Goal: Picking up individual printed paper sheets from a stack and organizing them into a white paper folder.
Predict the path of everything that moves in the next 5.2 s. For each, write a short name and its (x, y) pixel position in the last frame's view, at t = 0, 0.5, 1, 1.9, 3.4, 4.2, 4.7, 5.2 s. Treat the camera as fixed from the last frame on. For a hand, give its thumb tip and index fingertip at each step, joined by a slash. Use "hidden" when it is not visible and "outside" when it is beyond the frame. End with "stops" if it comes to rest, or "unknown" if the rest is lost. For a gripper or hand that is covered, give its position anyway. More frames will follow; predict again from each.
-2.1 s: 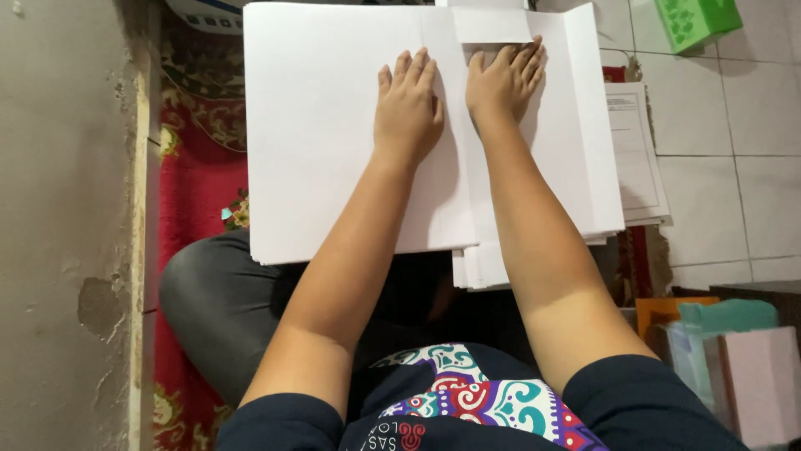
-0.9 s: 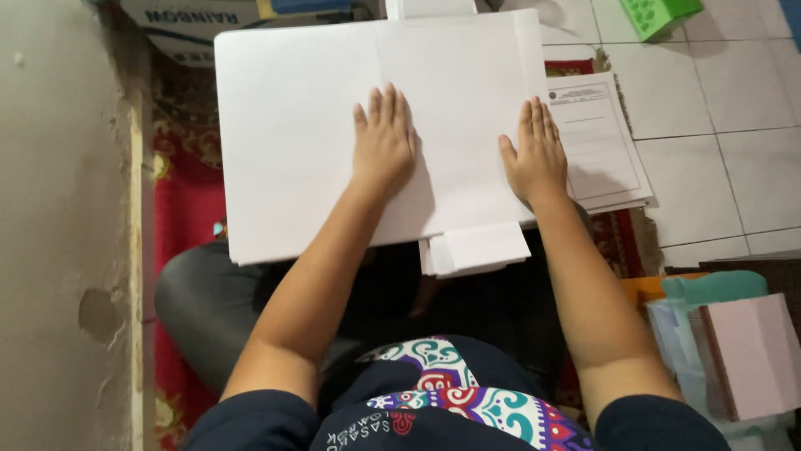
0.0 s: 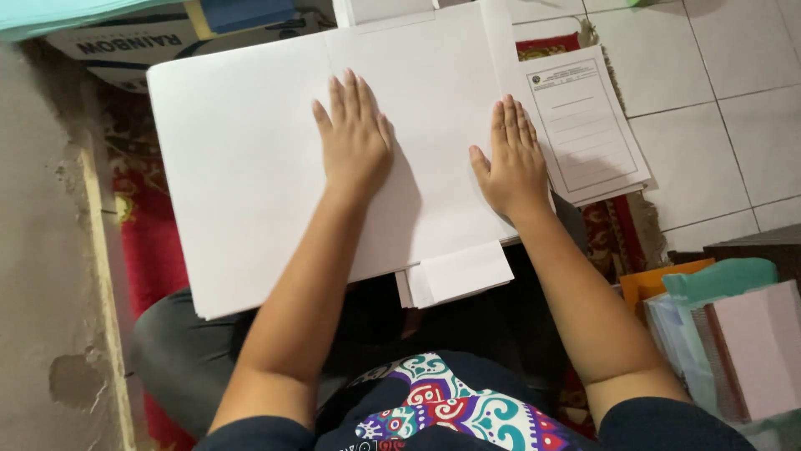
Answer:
white paper folder with flaps: (353, 153) (369, 146) (367, 153) (316, 159) stops
white printed letterhead folder sheet: (582, 125) (582, 125) (582, 125) (582, 125) (617, 151) stops
left hand: (380, 112)/(355, 77) (382, 121)/(362, 82) (387, 120)/(366, 79) (388, 117)/(367, 78) (393, 120)/(382, 77) (393, 124)/(386, 78) (394, 122)/(387, 75) (398, 118)/(388, 73)
right hand: (476, 148)/(502, 102) (464, 202)/(488, 153) (456, 21)/outside (608, 196)/(613, 178) (582, 183)/(588, 183) (561, 193)/(576, 177) (561, 181)/(578, 173) (573, 181)/(582, 175)

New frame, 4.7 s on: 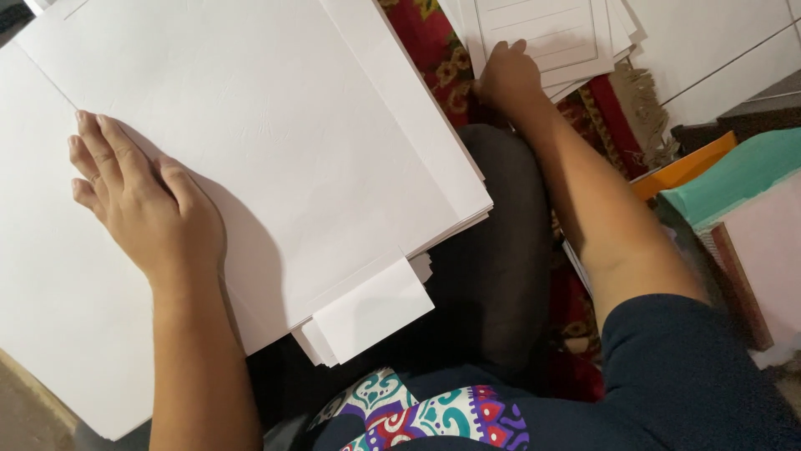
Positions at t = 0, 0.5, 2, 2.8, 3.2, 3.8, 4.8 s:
white printed letterhead folder sheet: (536, 28) (543, 19) (211, 124) (269, 127) (264, 138) (207, 212) (208, 184)
left hand: (160, 175)/(99, 120) (162, 168)/(99, 116) (107, 198)/(38, 171) (224, 266)/(147, 198) (228, 267)/(150, 201) (107, 307)/(76, 243) (146, 184)/(103, 142)
right hand: (484, 80)/(503, 60) (499, 73)/(510, 60) (349, 195)/(338, 151) (387, 169)/(395, 109) (374, 177)/(378, 131) (222, 296)/(206, 236) (314, 178)/(323, 102)

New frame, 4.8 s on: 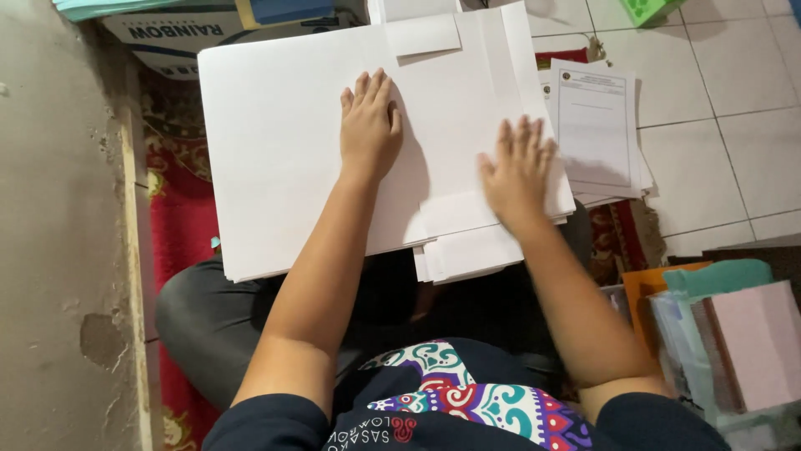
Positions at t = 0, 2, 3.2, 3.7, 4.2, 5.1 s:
white printed letterhead folder sheet: (390, 140) (365, 145) (389, 132) (390, 146) (391, 160) (316, 149)
left hand: (391, 109)/(386, 78) (404, 100)/(387, 62) (390, 102)/(372, 67) (393, 104)/(376, 68) (397, 107)/(380, 68) (425, 74)/(404, 38)
right hand: (482, 156)/(509, 120) (479, 37)/(486, 31) (424, 127)/(446, 84) unknown

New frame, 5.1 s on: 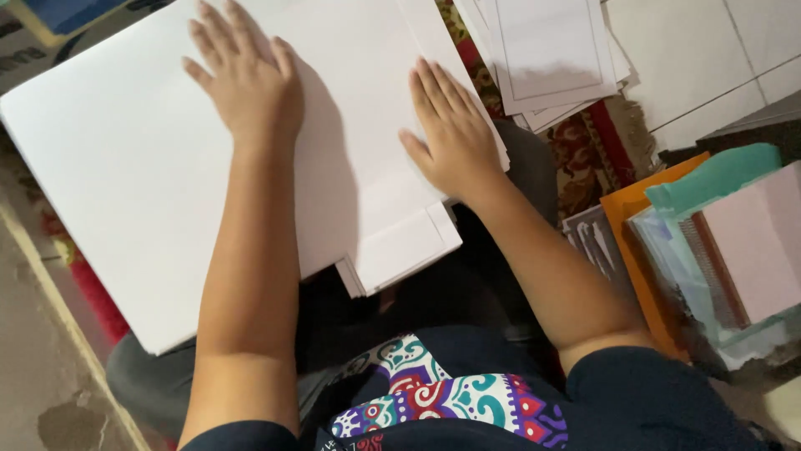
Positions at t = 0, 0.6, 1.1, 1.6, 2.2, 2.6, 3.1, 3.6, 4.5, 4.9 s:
bluish-white printed letterhead folder sheet: (551, 38) (549, 49) (691, 34) (327, 111) (339, 88) (337, 85) (338, 85) (335, 90) (257, 137) (257, 134)
left hand: (277, 46)/(232, 6) (272, 36)/outside (334, 91)/(339, 61) (251, 188)/(217, 127) (281, 162)/(243, 114) (296, 172)/(255, 115) (298, 168)/(256, 116) (302, 165)/(260, 117) (222, 109)/(197, 66) (210, 35)/outside
right hand: (405, 129)/(418, 71) (501, 110)/(527, 76) (631, 36)/(636, 9) (398, 195)/(425, 122) (447, 106)/(442, 68) (440, 108)/(439, 73) (432, 111)/(438, 70) (443, 63)/(397, 51) (277, 203)/(249, 163) (294, 201)/(267, 156)

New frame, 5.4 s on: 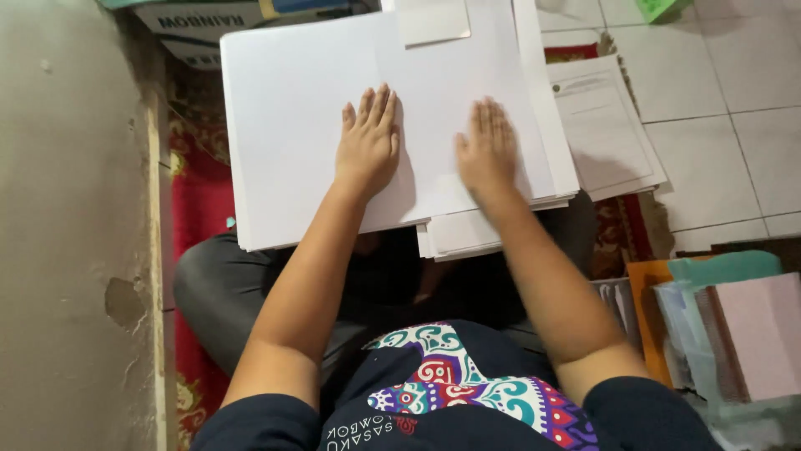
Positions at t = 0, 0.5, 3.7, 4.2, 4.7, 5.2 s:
left hand: (395, 132)/(391, 92) (399, 135)/(395, 97) (371, 52)/(378, 46) (435, 77)/(422, 37) (457, 23)/outside (428, 44)/(410, 5)
right hand: (460, 135)/(476, 102) (535, 190)/(531, 147) (467, 160)/(498, 121) (456, 173)/(492, 131) (449, 180)/(488, 139) (451, 179)/(491, 137)

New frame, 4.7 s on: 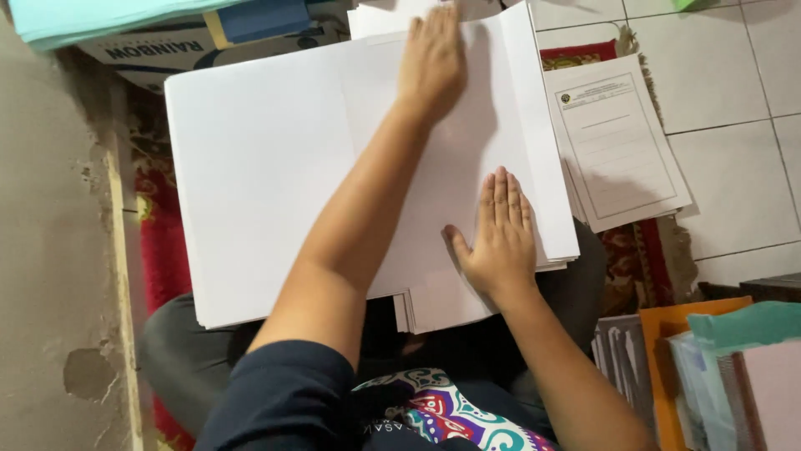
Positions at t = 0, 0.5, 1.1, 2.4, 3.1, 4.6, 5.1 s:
bluish-white printed letterhead folder sheet: (369, 169) (296, 186) (296, 186) (296, 186) (296, 186) (296, 186) hidden
white printed letterhead folder sheet: (613, 144) (613, 144) (613, 144) (474, 128) (473, 132) (452, 130) (402, 145)
left hand: (456, 40)/outside (423, 67)/(401, 23) (437, 58)/(421, 15) (470, 222)/(465, 170) (394, 200)/(380, 151) (372, 175)/(376, 146) (347, 139)/(339, 93)
right hand: (451, 226)/(495, 177) (453, 223)/(498, 175) (587, 215)/(596, 194) (466, 366)/(465, 297) (542, 207)/(557, 168) (430, 208)/(426, 195) (394, 224)/(400, 178)

